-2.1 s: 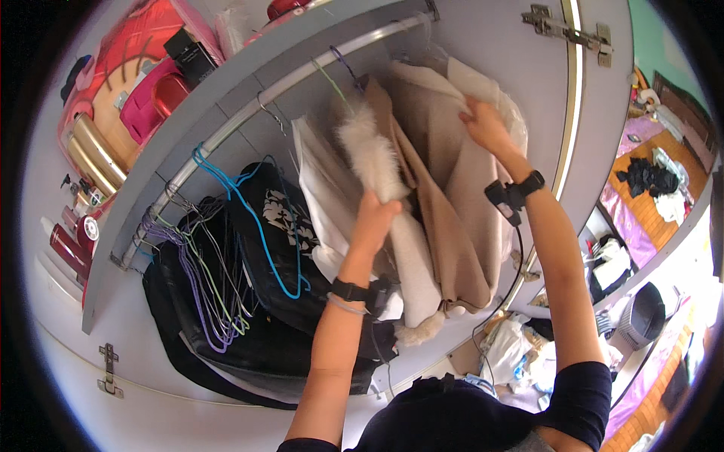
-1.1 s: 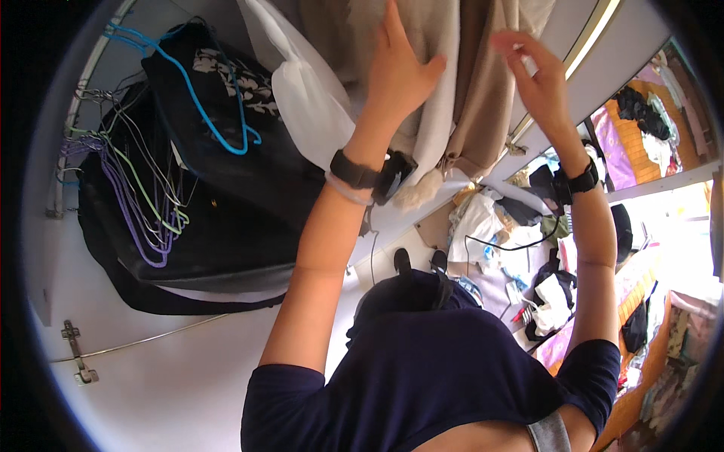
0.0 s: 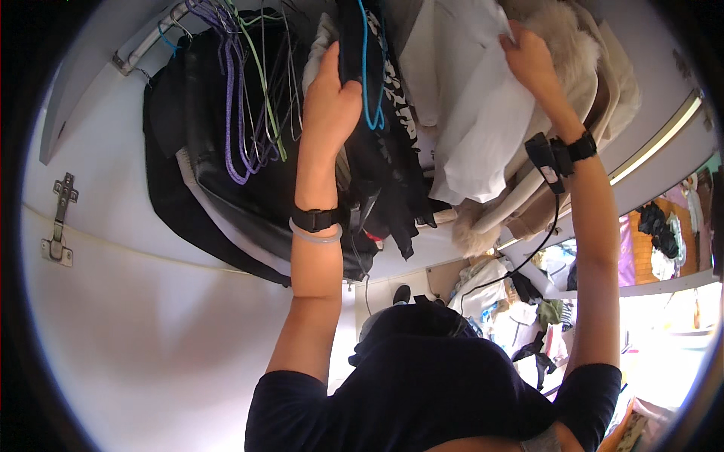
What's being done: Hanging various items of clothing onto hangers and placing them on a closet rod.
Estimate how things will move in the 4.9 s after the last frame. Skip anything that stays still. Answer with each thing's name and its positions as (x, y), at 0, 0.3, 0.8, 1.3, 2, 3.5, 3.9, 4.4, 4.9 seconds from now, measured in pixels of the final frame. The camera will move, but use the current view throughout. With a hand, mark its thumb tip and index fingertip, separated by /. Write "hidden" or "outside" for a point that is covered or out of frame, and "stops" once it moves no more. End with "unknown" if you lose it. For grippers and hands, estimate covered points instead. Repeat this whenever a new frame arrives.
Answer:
white shirt: (481, 107) (505, 112) (543, 114) (632, 213) (537, 261) (509, 167) (515, 170) (510, 162) (485, 136)
silver wire hanger: hidden hidden (553, 6) (599, 82) (630, 208) (561, 84) (584, 86) (559, 57) (522, 10)
white trousers: (317, 56) (317, 56) (317, 56) (317, 56) (317, 56) (344, 122) (336, 124) (335, 109) (319, 97)
black garment with white pattern: (385, 136) (404, 123) (442, 92) (451, 73) (469, 81) (461, 126) stops
blue hangers: (371, 68) (405, 54) (464, 21) (509, 29) outside stops
left hand: (352, 77)/(336, 40) (392, 73)/(374, 35) (469, 70)/(449, 26) (518, 71)/(493, 30) (441, 97)/(433, 75) (311, 149)/(314, 142) (317, 149)/(316, 144) (337, 156)/(326, 147) (372, 163)/(354, 136)
right hand: (498, 33)/(505, 18) (542, 42)/(544, 34) (603, 121)/(606, 111) unknown

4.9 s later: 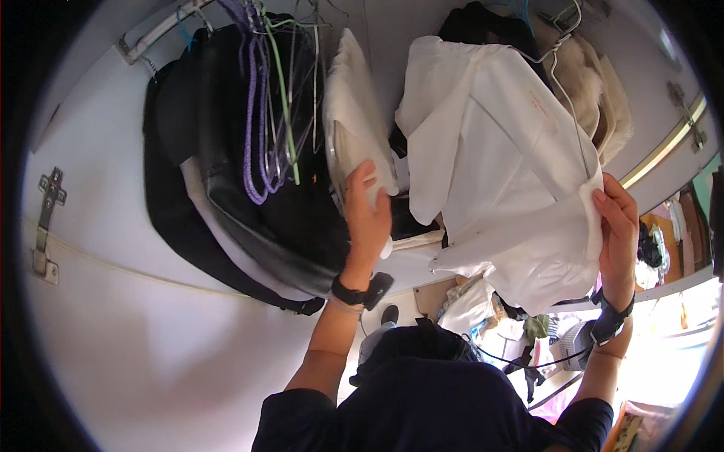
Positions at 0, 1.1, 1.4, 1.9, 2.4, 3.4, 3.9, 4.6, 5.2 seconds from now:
white shirt: (509, 169) (505, 219) (498, 239) (537, 303) (574, 423) outside outside outside outside
silver wire hanger: (554, 54) (558, 152) (551, 190) (609, 336) hidden hidden outside outside hidden
white trousers: (356, 119) (366, 145) (348, 170) (379, 199) (513, 422) outside outside outside hidden
left hand: (384, 188)/(368, 160) (416, 216)/(406, 223) (422, 289)/(421, 282) (438, 359)/(437, 357) (512, 402)/(519, 397) outside outside outside unknown
right hand: (600, 189)/(584, 170) (584, 244)/(578, 232) (576, 268)/(572, 259) (583, 388)/(589, 379) outside unknown

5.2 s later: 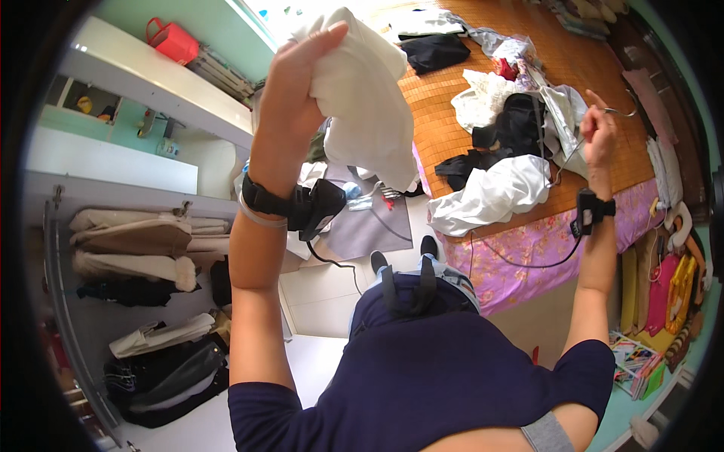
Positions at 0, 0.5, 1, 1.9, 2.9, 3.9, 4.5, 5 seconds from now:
silver wire hanger: (583, 136) (411, 131) (343, 160) (260, 46) (422, 65) (413, 289) (422, 280) (410, 274)
white trousers: (362, 102) (231, 173) (204, 199) (277, 161) (296, 201) (309, 287) (351, 300) (346, 288)
left hand: (333, 29)/(348, 32) (83, 81)/(96, 72) (89, 205)/(91, 188) (280, 171)/(266, 147) (188, 189)/(198, 183) (265, 350)/(272, 346) (316, 366)/(319, 336) (306, 337)/(309, 321)
right hand: (594, 105)/(588, 89) (385, 165)/(393, 132) (327, 163)/(328, 163) (231, 69)/(232, 61) (415, 71)/(413, 66) (432, 304)/(414, 306) (435, 317)/(420, 304) (429, 289)/(424, 284)

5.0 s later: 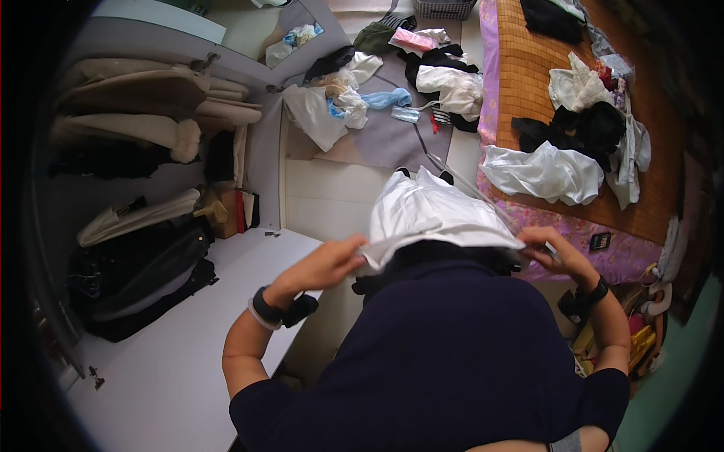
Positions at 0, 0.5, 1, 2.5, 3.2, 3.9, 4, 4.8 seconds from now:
silver wire hanger: (509, 226) (579, 105) (544, 17) hidden hidden hidden hidden (559, 93)
white trousers: (436, 215) (469, 103) (442, 11) (598, 111) (579, 94) (567, 131) (571, 213) (506, 208)
left hand: (360, 259)/(367, 240) (432, 66)/(442, 69) (499, 42)/(497, 22) (450, 158)/(450, 144) (441, 37)/(444, 18) (372, 109)/(365, 95) (358, 198)/(368, 180) (481, 284)/(505, 264)
right hand: (523, 250)/(519, 243) (540, 72)/(529, 87) (497, 28)/(509, 25) unknown

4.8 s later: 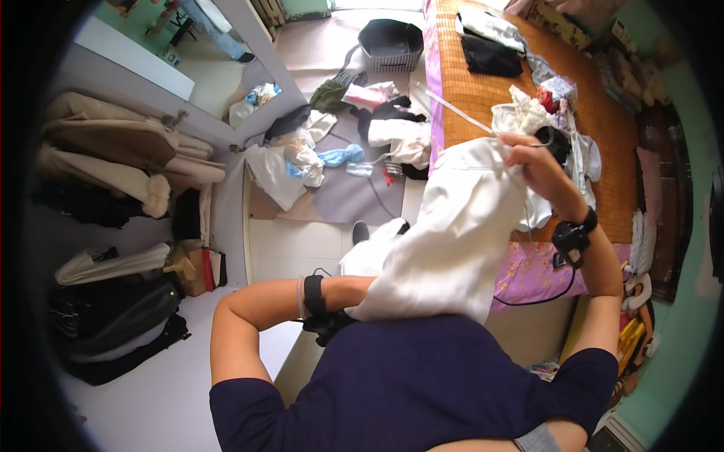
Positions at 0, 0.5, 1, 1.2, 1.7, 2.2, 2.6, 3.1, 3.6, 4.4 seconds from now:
silver wire hanger: (486, 130) (434, 209) (438, 195) (433, 229) (427, 241) (454, 222) (438, 264) (435, 250) (481, 186) (520, 155)
white trousers: (447, 243) (425, 266) (440, 267) (442, 282) (450, 290) (447, 265) (435, 241) (425, 241) (456, 217) (494, 190)
left hand: (434, 314)/(456, 293) (434, 331)/(460, 316) (429, 328)/(456, 316) (430, 325)/(457, 314) (425, 315)/(451, 307) (419, 326)/(446, 320) (443, 272)/(451, 254) (416, 211)/(419, 211) (419, 201)/(422, 176) (471, 168)/(471, 167)
right hand: (510, 160)/(494, 150) (448, 208)/(440, 214) (462, 205)/(445, 204) (467, 222)/(451, 224) (466, 227)/(448, 230) (503, 230)/(479, 229) (485, 286)/(465, 268) (470, 266)/(446, 264) (517, 210)/(492, 202) (571, 179)/(547, 172)

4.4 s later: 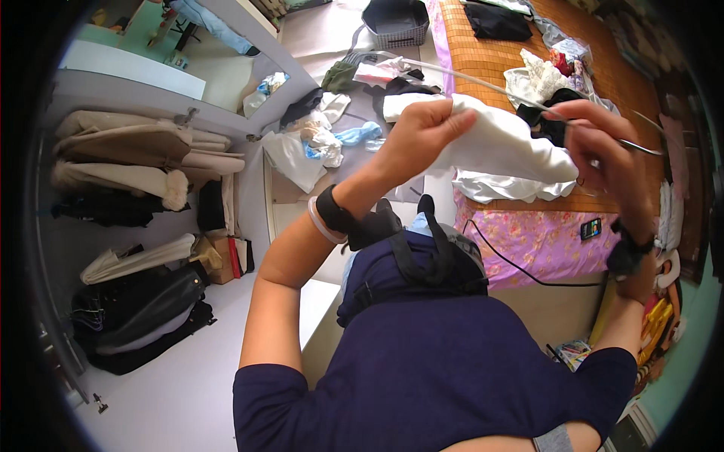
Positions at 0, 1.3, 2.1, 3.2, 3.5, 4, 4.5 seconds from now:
white shirt: (509, 186) (509, 186) (509, 186) (509, 186) (509, 186) (560, 167) (520, 127)
silver wire hanger: (520, 99) (572, 45) (551, 90) (545, 241) (553, 263) (545, 276) (556, 234)
white trousers: (498, 141) (453, 97) (441, 136) (536, 188) (549, 214) (539, 230) (567, 198)
left hand: (471, 120)/(473, 120) (393, 3)/(404, 10) (423, 38)/(432, 44) (465, 129)/(469, 122) (502, 142)/(505, 141) (504, 175)/(503, 170) (546, 78)/(552, 87)
right hand: (581, 123)/(554, 117) (579, 42)/(542, 36) (604, 142)/(573, 140) (555, 264)/(551, 252) (567, 287)/(566, 280) (557, 296)/(553, 292) (566, 243)/(571, 221)

